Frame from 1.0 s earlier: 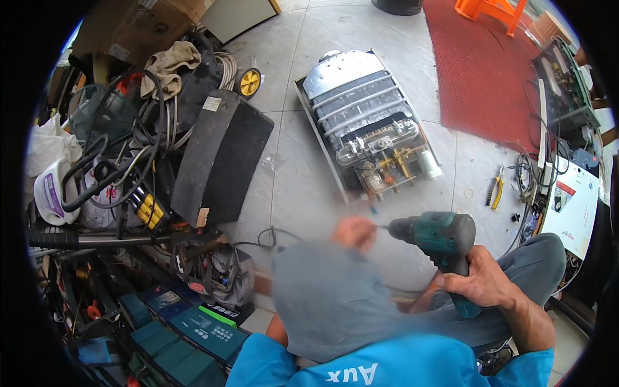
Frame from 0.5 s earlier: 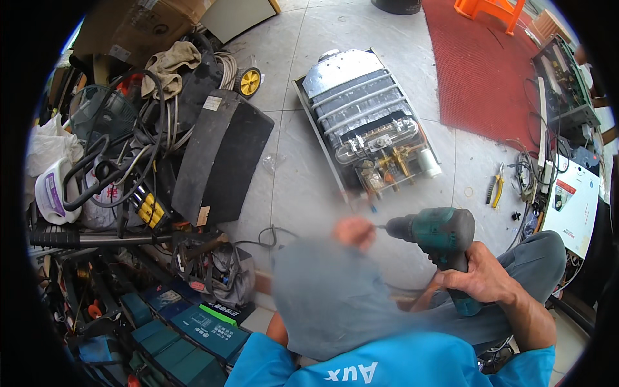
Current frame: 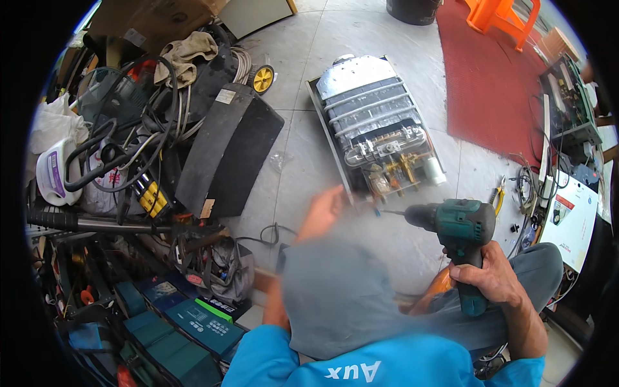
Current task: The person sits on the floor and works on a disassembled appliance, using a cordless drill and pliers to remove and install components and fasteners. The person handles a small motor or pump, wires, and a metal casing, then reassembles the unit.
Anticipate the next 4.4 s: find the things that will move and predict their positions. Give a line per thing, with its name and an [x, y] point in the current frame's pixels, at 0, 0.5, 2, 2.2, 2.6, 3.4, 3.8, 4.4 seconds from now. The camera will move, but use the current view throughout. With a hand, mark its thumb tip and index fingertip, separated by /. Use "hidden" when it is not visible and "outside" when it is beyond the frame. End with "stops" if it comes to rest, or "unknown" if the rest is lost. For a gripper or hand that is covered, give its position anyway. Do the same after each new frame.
teal and black cordless drill: [462, 230] [459, 220] [411, 184] [410, 183] [393, 181] [389, 168] stops
left hand: [337, 183]/[336, 190] [374, 208]/[373, 203] [373, 183]/[366, 190] [373, 183]/[366, 189] [377, 195]/[373, 192] [377, 199]/[376, 192] [376, 202]/[373, 198] [375, 200]/[372, 197]
right hand: [453, 272]/[449, 257] [450, 258]/[451, 249] [406, 213]/[416, 212] [407, 211]/[417, 210] [391, 206]/[406, 199] [384, 191]/[406, 193] [385, 190]/[407, 193] [391, 188]/[407, 189]

